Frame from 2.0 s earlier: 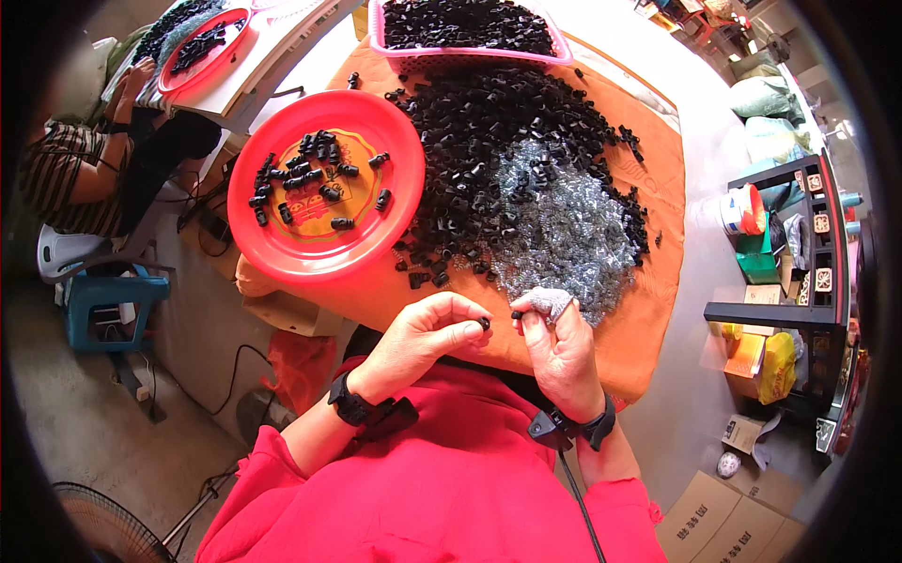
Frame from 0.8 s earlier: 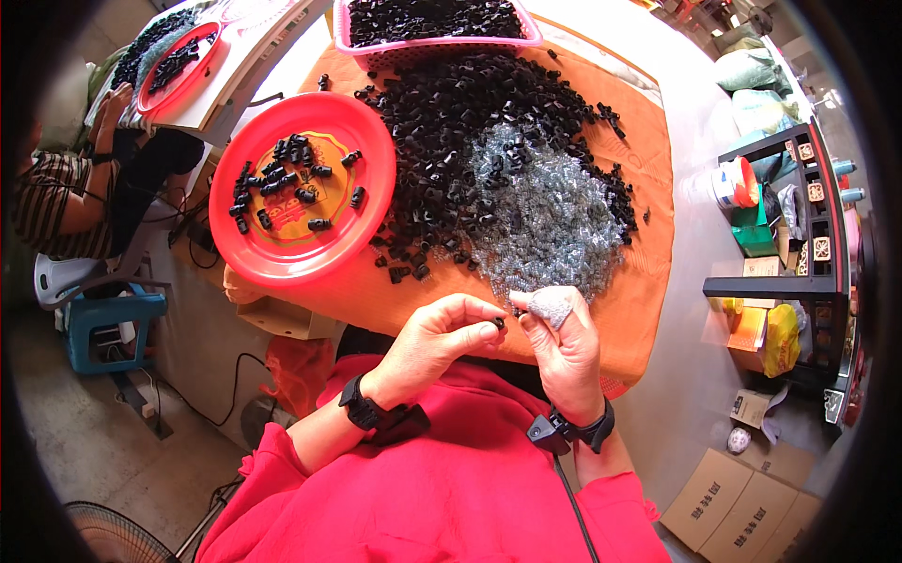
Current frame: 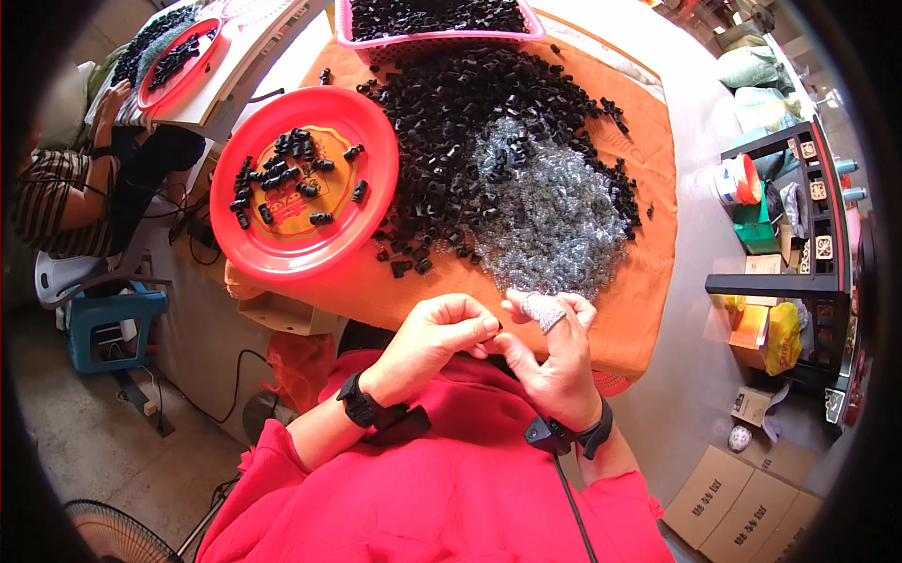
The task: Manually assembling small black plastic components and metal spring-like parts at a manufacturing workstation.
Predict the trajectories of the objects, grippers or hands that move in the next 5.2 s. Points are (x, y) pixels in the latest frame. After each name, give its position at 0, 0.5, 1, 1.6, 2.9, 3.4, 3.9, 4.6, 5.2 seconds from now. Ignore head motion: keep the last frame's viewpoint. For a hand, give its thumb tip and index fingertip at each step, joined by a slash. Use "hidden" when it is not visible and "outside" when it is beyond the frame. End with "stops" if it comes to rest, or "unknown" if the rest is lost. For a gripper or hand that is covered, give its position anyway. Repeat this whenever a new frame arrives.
black plastic housing: hidden hidden hidden hidden hidden (492, 268) (495, 308) stops
left hand: (491, 320)/(494, 328) (489, 319)/(496, 330) (496, 332)/(494, 342) (493, 330)/(500, 338) (478, 238)/(482, 223) (486, 261)/(493, 267) (489, 307)/(504, 287) (490, 311)/(500, 298) (492, 311)/(493, 299)
right hand: (500, 340)/(510, 304) (500, 342)/(510, 307) (496, 349)/(507, 315) (500, 347)/(505, 317) (547, 245)/(539, 221) (549, 258)/(546, 245) (520, 296)/(517, 283) (514, 306)/(508, 293) (514, 309)/(511, 296)

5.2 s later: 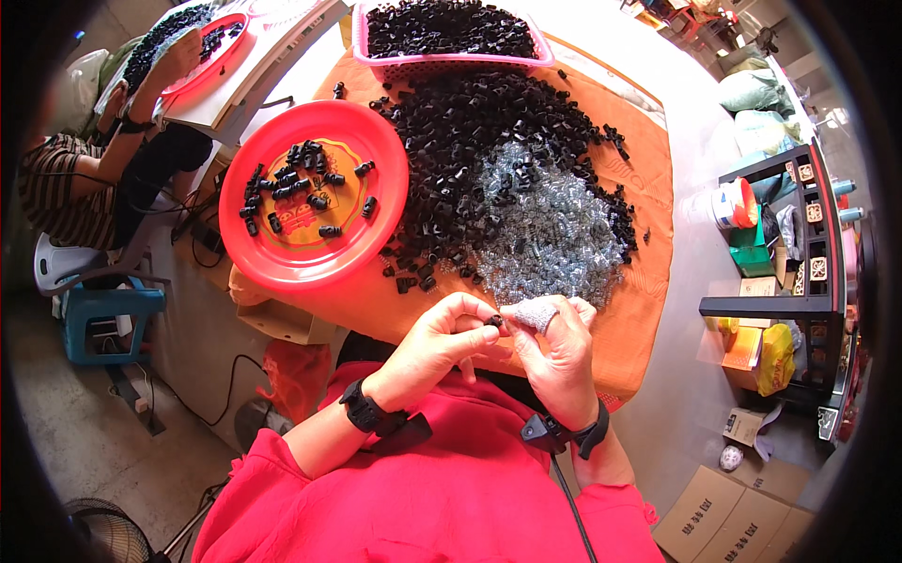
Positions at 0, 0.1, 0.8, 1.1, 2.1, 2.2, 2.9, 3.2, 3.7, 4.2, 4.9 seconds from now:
black plastic housing: (495, 322) (495, 323) (492, 323) (483, 323) (460, 330) (459, 330) (483, 334) (490, 337) (493, 339) hidden hidden
left hand: (492, 329)/(493, 317) (492, 332)/(493, 319) (490, 330)/(491, 316) (480, 331)/(480, 317) (456, 339)/(463, 326) (456, 339)/(465, 327) (483, 345)/(484, 334) (490, 347)/(490, 339) (483, 347)/(487, 344) (483, 341)/(483, 347) (472, 350)/(471, 355)
right hand: (513, 327)/(511, 315) (512, 328)/(509, 315) (509, 330)/(503, 313) (502, 322)/(495, 298) (477, 299)/(476, 286) (477, 303)/(476, 289) (492, 333)/(495, 320) (497, 337)/(498, 323) (492, 359)/(495, 322) (488, 363)/(497, 327) (477, 367)/(489, 353)

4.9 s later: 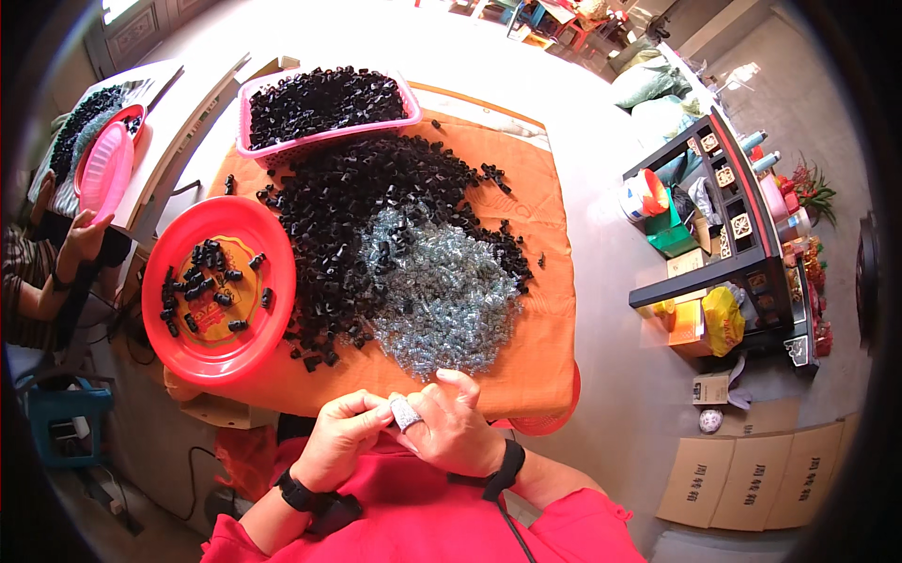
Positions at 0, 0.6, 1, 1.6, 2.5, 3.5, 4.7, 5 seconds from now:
black plastic housing: hidden hidden hidden hidden hidden (368, 384) (389, 389) (385, 385)
left hand: (387, 411)/(387, 415) (388, 415)/(387, 423) (346, 386)/(351, 391) (317, 316)/(302, 287) (415, 310)/(405, 303) (369, 391)/(367, 380) (385, 396)/(390, 381) (379, 393)/(383, 379)
right hand: (396, 425)/(403, 410) (392, 435)/(398, 411) (427, 369)/(427, 338) (427, 357)/(420, 344) (452, 323)/(446, 306) (382, 359)/(383, 349) (400, 398)/(382, 380) (397, 394)/(376, 374)

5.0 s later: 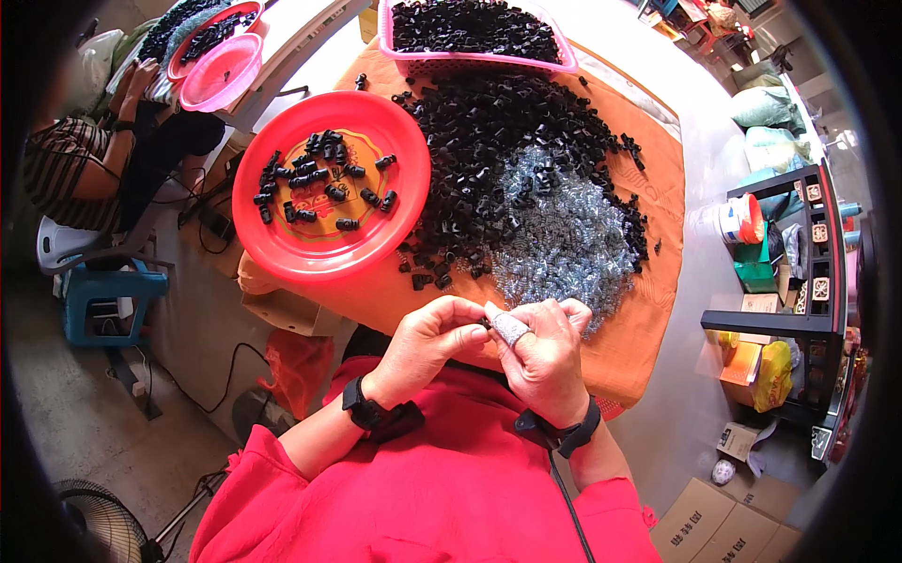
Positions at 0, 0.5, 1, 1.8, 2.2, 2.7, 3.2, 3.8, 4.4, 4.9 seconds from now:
black plastic housing: (486, 322) (483, 319) (480, 329) (478, 350) (503, 356) (511, 379) (513, 385) (514, 386) (510, 392) (510, 384)
small black plastic insert: hidden hidden hidden hidden (525, 344) (517, 375) hidden hidden hidden hidden
left hand: (479, 330)/(485, 316) (477, 326)/(483, 310) (474, 335)/(479, 322) (475, 355)/(482, 345) (494, 361)/(506, 346) (500, 385)/(509, 369) (505, 390)/(512, 374) (505, 374)/(509, 382) (501, 384)/(504, 395) (500, 379)/(501, 378)
right hand: (499, 335)/(488, 308) (503, 334)/(489, 302) (508, 302)/(497, 261) (494, 296)/(498, 288) (527, 349)/(528, 329) (519, 380)/(522, 366) (521, 384)/(523, 373) (499, 400)/(520, 370) (503, 397)/(516, 378) (504, 386)/(515, 365)

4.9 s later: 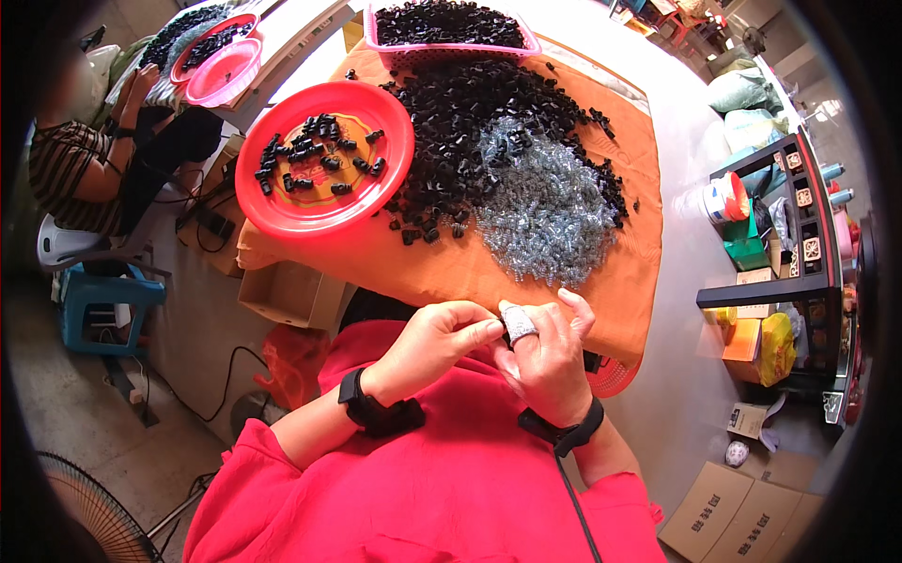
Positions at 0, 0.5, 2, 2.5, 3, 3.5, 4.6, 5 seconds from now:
black plastic housing: (505, 332) hidden (493, 335) (398, 235) (325, 158) stops
left hand: (494, 327)/(495, 331) (490, 317)/(498, 323) (483, 323)/(485, 334) (314, 173)/(342, 179) (441, 255)/(438, 252) (454, 241)/(460, 230) (439, 245)/(434, 239) (437, 249)/(434, 239)
right hand: (499, 336)/(507, 308) (493, 331)/(506, 305) (486, 339)/(499, 317) (483, 285)/(475, 253) (503, 266)/(494, 236) (493, 261)/(492, 246) (480, 280)/(485, 271) (482, 289)/(471, 271)

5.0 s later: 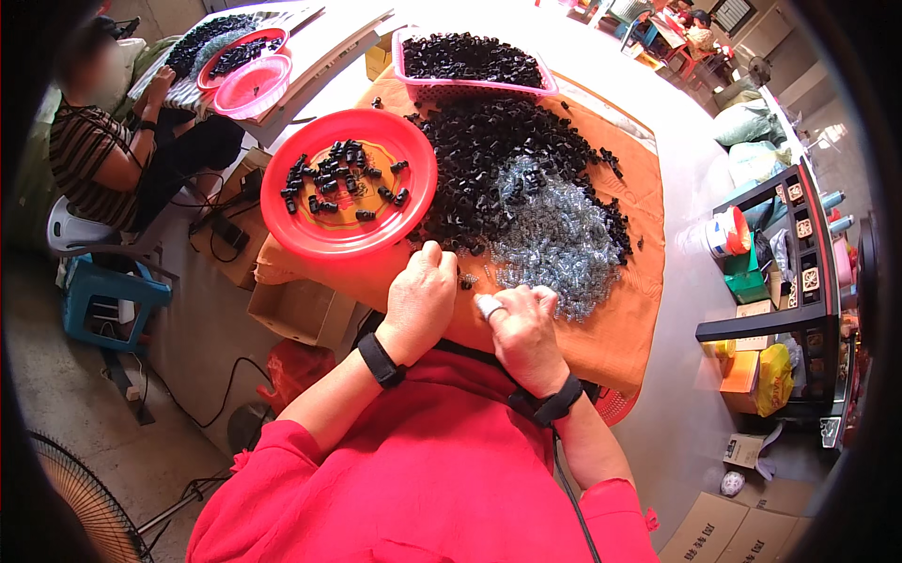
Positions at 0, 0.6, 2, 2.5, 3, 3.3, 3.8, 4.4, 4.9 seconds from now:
small black plastic insert: hidden hidden (490, 268) (490, 268) (490, 268) (490, 268) (500, 282) (498, 299) hidden
left hand: (451, 278)/(449, 268) (457, 275)/(457, 265) (485, 307)/(497, 291) (484, 307)/(490, 298) (485, 305)/(488, 301) (483, 307)/(487, 302) (485, 321)/(492, 313) (485, 316)/(492, 309) (491, 317)/(497, 308)
right hand: (493, 318)/(484, 301) (517, 304)/(523, 296) (503, 304)/(505, 292) (499, 305)/(500, 293) (501, 308)/(498, 296) (511, 286)/(506, 263) (506, 284)/(504, 266) (499, 309)/(500, 296) (501, 310)/(503, 301)

